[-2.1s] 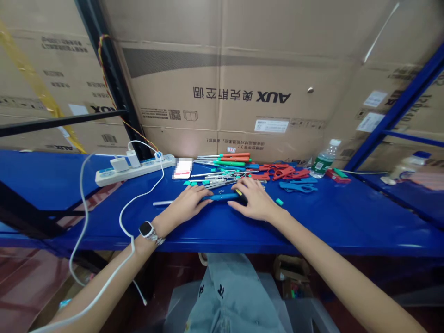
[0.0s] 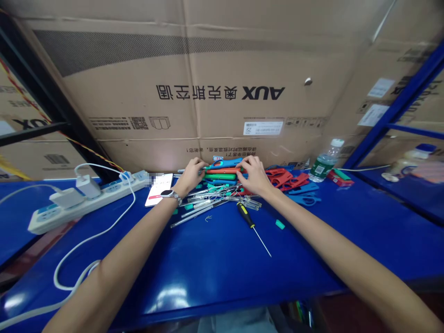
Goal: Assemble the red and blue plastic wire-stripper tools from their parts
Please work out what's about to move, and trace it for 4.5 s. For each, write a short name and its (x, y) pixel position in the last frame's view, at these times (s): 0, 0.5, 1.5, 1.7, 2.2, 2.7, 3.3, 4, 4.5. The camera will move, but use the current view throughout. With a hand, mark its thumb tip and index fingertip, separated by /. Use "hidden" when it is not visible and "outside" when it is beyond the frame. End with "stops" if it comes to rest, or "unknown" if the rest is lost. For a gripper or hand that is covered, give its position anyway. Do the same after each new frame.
red plastic handle half: hidden hidden (303, 185) (307, 182) (308, 181) (280, 188) (264, 190) (283, 199) (286, 213)
left hand: (204, 170)/(209, 167) (214, 180)/(219, 179) (287, 188)/(285, 182) (285, 187)/(286, 182) (291, 178)/(290, 179) (256, 182)/(261, 177) (247, 188)/(249, 183) (259, 196)/(266, 190) (261, 198)/(262, 193)
right hand: (238, 172)/(236, 170) (243, 183)/(240, 185) (310, 192)/(302, 185) (311, 189)/(304, 183) (313, 187)/(305, 179) (284, 192)/(275, 180) (269, 185)/(260, 174) (280, 183)/(272, 175) (284, 179)/(277, 175)

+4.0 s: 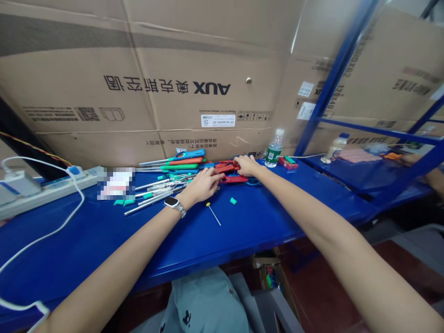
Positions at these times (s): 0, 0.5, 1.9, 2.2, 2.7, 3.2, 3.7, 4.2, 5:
red plastic handle half: hidden (219, 177) (168, 210) (167, 208) (168, 190) (160, 201) (152, 200) (186, 221) (187, 222)
red plastic handle half: (226, 167) (226, 165) (163, 215) (162, 217) (163, 224) (163, 224) (165, 217) (207, 175) hidden
red plastic handle half: (232, 179) (235, 192) stops
left hand: (217, 181)/(224, 176) (218, 183)/(220, 179) (153, 230)/(155, 208) (158, 226)/(159, 210) (158, 209)/(141, 180) (148, 209)/(149, 200) (139, 209)/(140, 203) (181, 227)/(178, 217) (160, 183)/(166, 183)
right hand: (240, 171)/(234, 165) (241, 167)/(237, 165) (172, 220)/(167, 209) (173, 217)/(167, 208) (168, 191)/(166, 194) (168, 212)/(168, 196) (180, 219)/(175, 207) (219, 178)/(219, 175) (193, 188)/(193, 186)

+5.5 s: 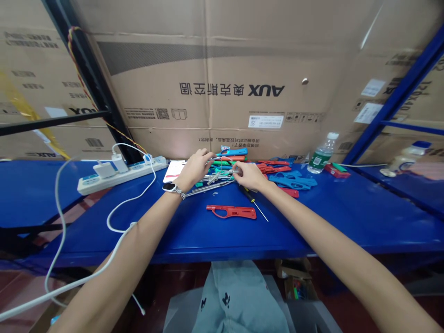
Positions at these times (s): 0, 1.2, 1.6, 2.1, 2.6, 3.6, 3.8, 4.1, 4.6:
metal tube with wired mechanism: (216, 164) (212, 161) (209, 161) (207, 161) (206, 162) (215, 178) (218, 181) (216, 189) (214, 202)
left hand: (212, 160)/(216, 159) (219, 157)/(217, 155) (215, 158)/(214, 157) (209, 161)/(212, 158) (208, 162)/(210, 160) (216, 178)/(219, 178) (217, 183)/(218, 186) (216, 191)/(214, 199) (211, 201)/(208, 206)
right hand: (234, 174)/(231, 171) (217, 173)/(224, 173) (222, 172)/(223, 174) (225, 166)/(227, 169) (219, 168)/(224, 170) (235, 183)/(233, 177) (233, 187)/(233, 186) (231, 193)/(231, 195) (229, 203)/(230, 206)

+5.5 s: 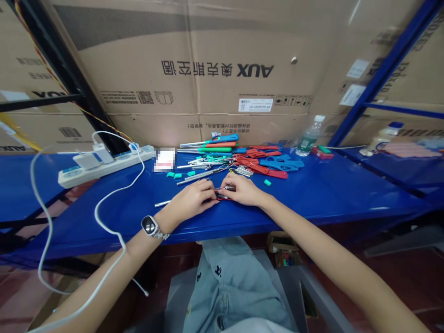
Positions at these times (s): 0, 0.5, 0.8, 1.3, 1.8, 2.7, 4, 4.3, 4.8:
left hand: (219, 200)/(215, 203) (219, 200)/(221, 199) (220, 200)/(224, 202) (219, 197)/(221, 199) (218, 196)/(220, 198) (218, 197)/(219, 198) (205, 190)/(207, 189) stops
right hand: (218, 191)/(221, 193) (221, 192)/(222, 190) (226, 189)/(222, 185) (233, 194)/(225, 190) (229, 186)/(220, 180) (228, 191)/(224, 190) (231, 195)/(223, 187) stops

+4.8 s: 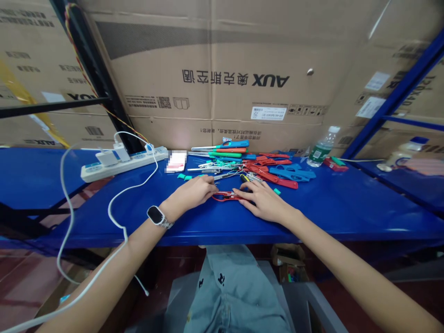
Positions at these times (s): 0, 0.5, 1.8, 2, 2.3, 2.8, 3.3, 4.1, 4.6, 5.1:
left hand: (215, 191)/(217, 195) (217, 194)/(218, 195) (206, 193)/(213, 193) (207, 193)/(211, 196) (208, 196)/(211, 196) (209, 194)/(211, 196) (221, 188)/(225, 192) (219, 187)/(223, 192) (218, 175)/(220, 177) (199, 169)/(201, 170)
right hand: (240, 200)/(231, 192) (234, 194)/(231, 190) (226, 192)/(224, 196) (226, 192)/(223, 195) (226, 192)/(223, 195) (228, 189)/(226, 192) (230, 191)/(227, 191) (228, 188)/(225, 192) (229, 184)/(225, 186) (226, 175)/(223, 178)

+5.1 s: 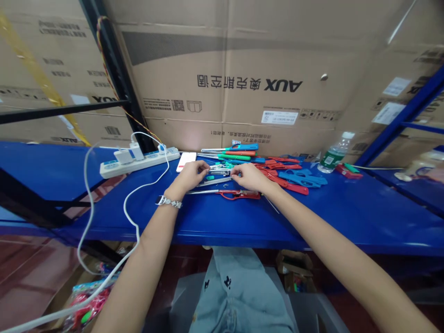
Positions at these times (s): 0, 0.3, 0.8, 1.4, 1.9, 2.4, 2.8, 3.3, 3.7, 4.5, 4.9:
small green plastic trigger: hidden hidden (227, 160) (229, 158) (232, 176) (233, 175) (232, 180) (228, 184) (228, 191) stops
left hand: (207, 170)/(209, 171) (203, 168)/(205, 169) (220, 166)/(223, 168) (222, 167)/(224, 164) (233, 179)/(233, 177) (230, 176)/(232, 173) (234, 186)/(236, 178) (230, 188)/(233, 183) (227, 194)/(233, 190) stops
right hand: (234, 177)/(231, 179) (223, 169)/(219, 171) (232, 165)/(228, 165) (230, 160)/(232, 161) (232, 173)/(234, 174) (232, 179)/(232, 172) (231, 179)/(232, 172) (230, 183)/(233, 180) (239, 189)/(237, 188) (237, 190)/(232, 189) (237, 190)/(232, 188)

